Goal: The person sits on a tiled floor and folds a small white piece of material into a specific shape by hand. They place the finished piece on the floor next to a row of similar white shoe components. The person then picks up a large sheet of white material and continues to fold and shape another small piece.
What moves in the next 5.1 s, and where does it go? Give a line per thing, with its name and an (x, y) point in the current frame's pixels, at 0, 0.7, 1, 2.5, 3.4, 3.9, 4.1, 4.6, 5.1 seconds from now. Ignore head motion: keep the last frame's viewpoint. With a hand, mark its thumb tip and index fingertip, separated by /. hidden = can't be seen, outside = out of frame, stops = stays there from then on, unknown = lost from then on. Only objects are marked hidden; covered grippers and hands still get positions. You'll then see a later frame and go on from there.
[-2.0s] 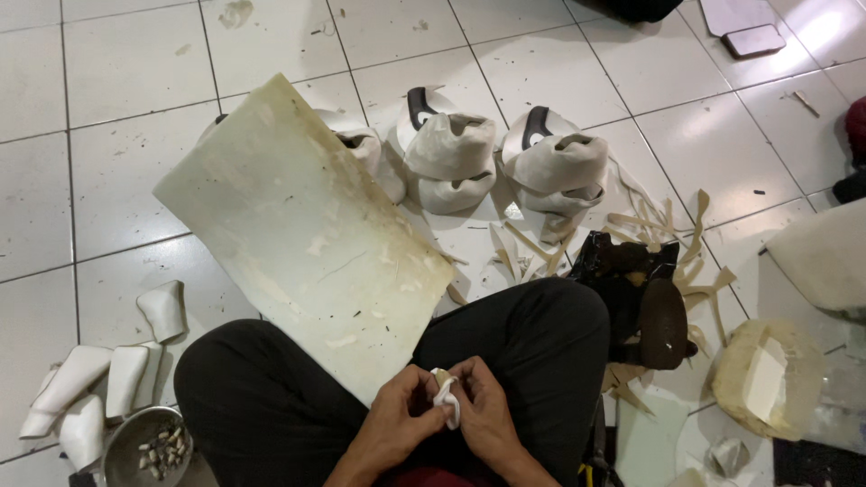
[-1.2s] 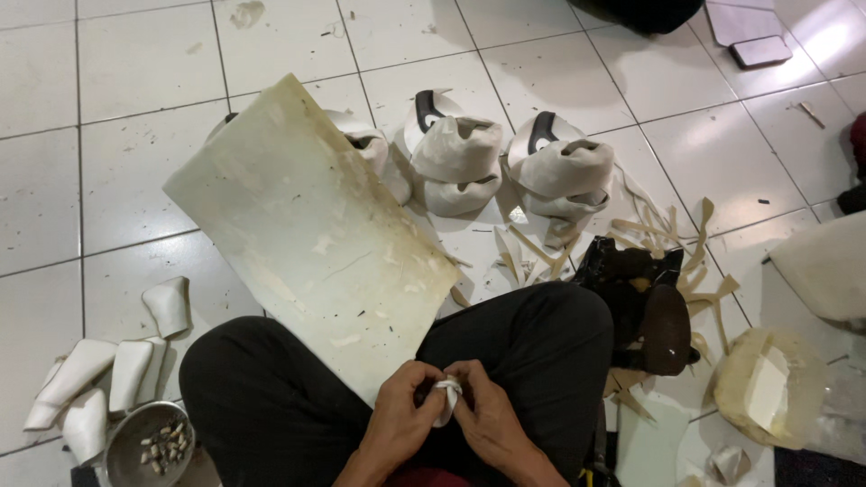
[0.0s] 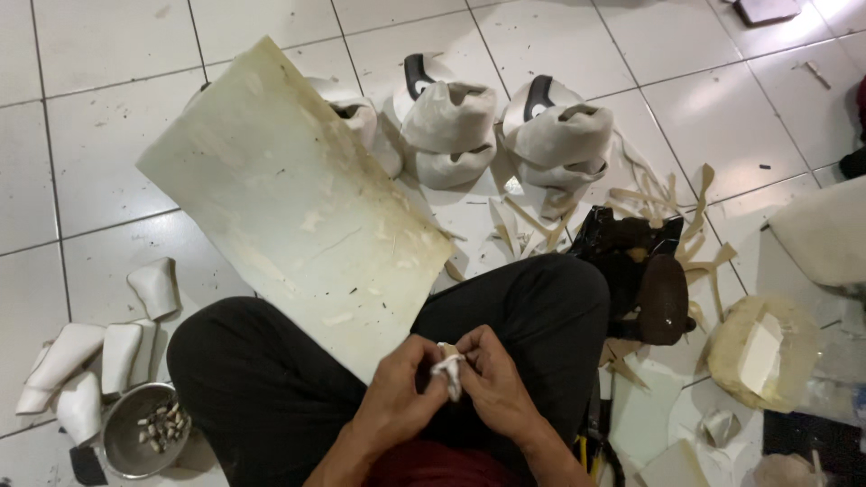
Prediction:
small white shoe piece with tan lining: (449, 367) (447, 362) (444, 368) (453, 381) (443, 341) (442, 344) (432, 331) (440, 347) (448, 346)
left hand: (448, 372)/(441, 366) (441, 370)/(443, 363) (444, 380)/(432, 379) (450, 388)/(439, 368) (427, 345)/(434, 340) (434, 367)/(432, 376) (426, 344)/(423, 352) (431, 370)/(426, 389) (440, 358)/(437, 334)
right hand: (449, 356)/(458, 355) (450, 359)/(460, 354) (445, 367)/(458, 365) (441, 365)/(436, 366) (446, 351)/(449, 328) (444, 346)/(446, 328) (441, 343)/(438, 316) (441, 354)/(446, 333) (438, 345)/(436, 328)

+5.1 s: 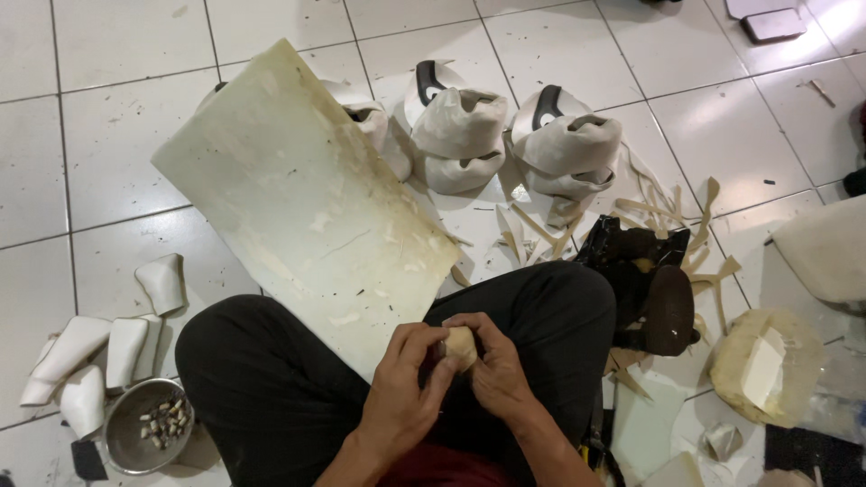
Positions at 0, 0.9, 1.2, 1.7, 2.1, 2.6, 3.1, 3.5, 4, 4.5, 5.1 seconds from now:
small white shoe piece with tan lining: (459, 348) (459, 345) (449, 335) (461, 341) (457, 345) (454, 349) (464, 330) (456, 335) (463, 334) (458, 327) (459, 340)
left hand: (451, 359)/(449, 335) (444, 347)/(431, 352) (436, 337)/(424, 343) (439, 336)/(454, 351) (430, 337)/(434, 352) (432, 329)/(442, 349) (437, 340)/(441, 343) (432, 326)/(442, 329) (438, 328)/(444, 334) (440, 332)/(439, 328) (437, 332)/(444, 339)
right hand: (448, 346)/(446, 329) (462, 334)/(455, 334) (459, 356)/(456, 328) (462, 346)/(436, 336) (459, 349)/(432, 329) (463, 350)/(434, 329) (446, 353)/(441, 314) (448, 351)/(441, 333) (472, 360)/(441, 317) (454, 341)/(457, 330) (458, 353)/(444, 332)

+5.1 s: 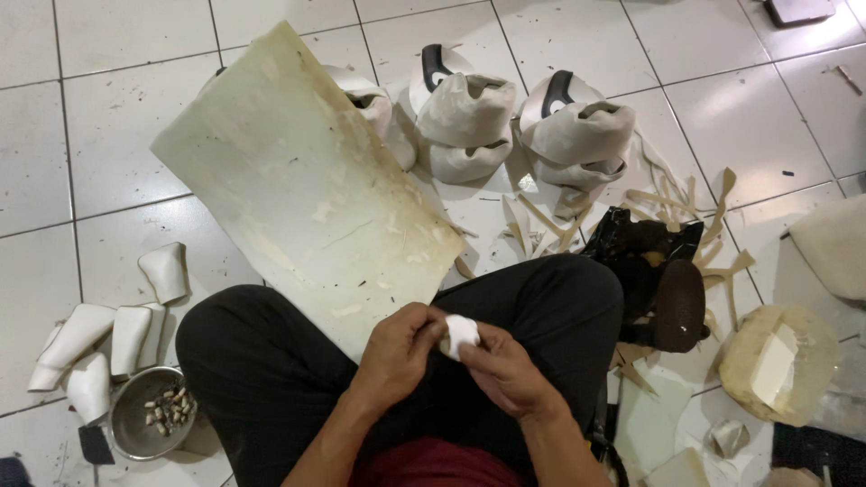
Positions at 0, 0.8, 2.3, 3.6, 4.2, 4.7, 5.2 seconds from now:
small white shoe piece with tan lining: (459, 335) (468, 324) (466, 347) (466, 322) (465, 335) (463, 318) (463, 335)
left hand: (437, 327)/(444, 334) (452, 327)/(447, 336) (445, 307)/(453, 314) (449, 321)/(446, 340) (455, 322)/(457, 330) (440, 313)/(446, 330) (449, 335)/(453, 320)
right hand: (458, 348)/(444, 327) (455, 330)/(444, 306) (484, 350)/(458, 356) (467, 322)/(462, 309) (478, 331)/(446, 313) (473, 328)/(461, 312) (466, 345)/(454, 326)

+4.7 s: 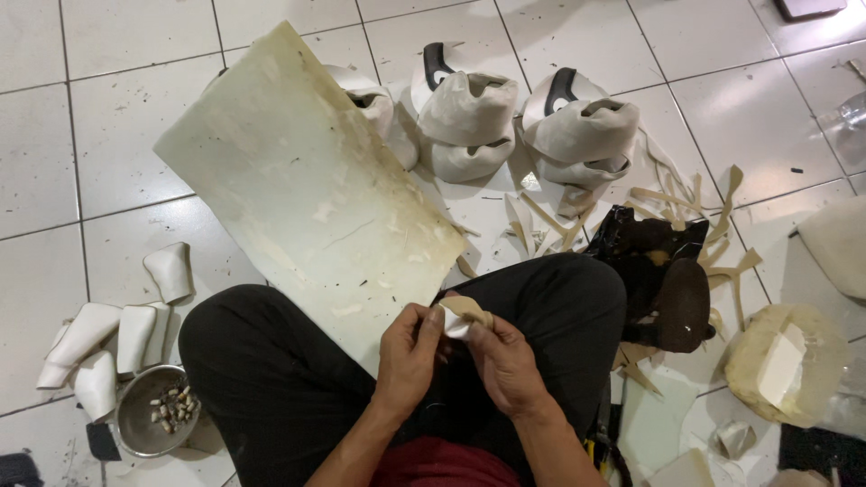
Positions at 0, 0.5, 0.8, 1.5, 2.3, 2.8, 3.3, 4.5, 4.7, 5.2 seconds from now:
small white shoe piece with tan lining: (461, 317) (462, 334) (465, 336) (467, 336) (467, 375) (468, 325) (467, 335) (463, 346) (462, 346) (461, 353)
left hand: (439, 312)/(445, 329) (448, 333)/(451, 319) (440, 322)/(447, 327) (440, 314)/(441, 327) (473, 333)/(459, 356) (452, 327)/(454, 325) (455, 340)/(451, 360) (449, 325)/(448, 337) (452, 322)/(449, 340) (458, 320)/(449, 342)
right hand: (472, 326)/(460, 311) (465, 344)/(453, 324) (445, 381)/(455, 336) (454, 363)/(447, 325) (456, 401)/(451, 391) (466, 327)/(444, 307) (487, 326)/(456, 302) (446, 381)/(444, 338) (446, 367)/(442, 353) (458, 380)/(446, 365)

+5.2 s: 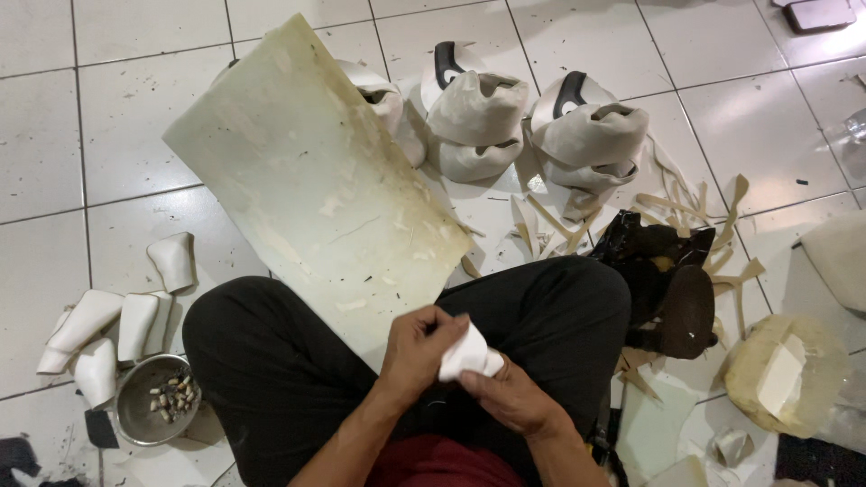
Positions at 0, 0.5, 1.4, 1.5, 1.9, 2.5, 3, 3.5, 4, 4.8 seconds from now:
small white shoe piece with tan lining: (468, 352) (476, 332) (469, 342) (468, 342) (473, 327) (486, 338) (441, 331) (460, 342) (462, 348) (456, 361)
left hand: (467, 318)/(457, 339) (456, 321)/(444, 332) (459, 320)/(451, 336) (459, 318)/(452, 332) (458, 332)/(454, 316) (461, 347)/(454, 358) (422, 334)/(416, 336) (448, 332)/(443, 324) (448, 325)/(463, 324) (450, 328)/(446, 337)
right hand: (463, 378)/(452, 363) (464, 359)/(460, 316) (459, 366)/(451, 366) (463, 369)/(446, 370) (465, 351)/(457, 323) (508, 332)/(467, 301) (543, 326)/(523, 304) (471, 332)/(476, 327) (470, 334)/(471, 316) (467, 336)/(459, 327)

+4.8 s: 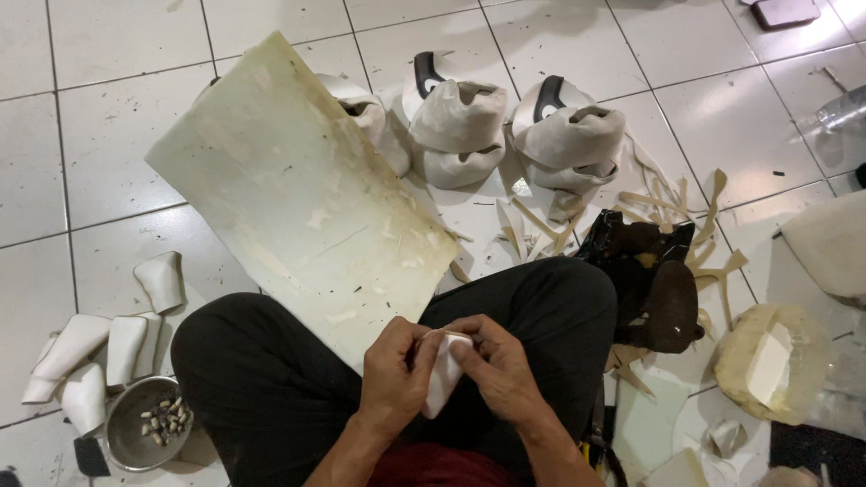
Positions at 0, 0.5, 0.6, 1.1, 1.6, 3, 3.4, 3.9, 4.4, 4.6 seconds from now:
small white shoe piece with tan lining: (444, 369) (449, 369) (448, 371) (463, 330) (446, 347) (449, 367) stops
left hand: (436, 336)/(433, 346) (447, 347)/(441, 349) (446, 348)/(439, 346) (434, 368)/(439, 330) (417, 353)/(433, 335) (445, 349)/(443, 357) (435, 347)/(435, 356) (429, 346)/(437, 340) (435, 336)/(444, 341) (445, 337)/(444, 338)
right hand: (453, 344)/(446, 335) (462, 333)/(462, 330) (460, 334)/(460, 333) (484, 313)/(483, 314) (466, 336)/(484, 349) (452, 338)/(440, 342) (448, 328)/(457, 350) (453, 344)/(468, 347) (459, 338)/(463, 348) (459, 337)/(468, 347)

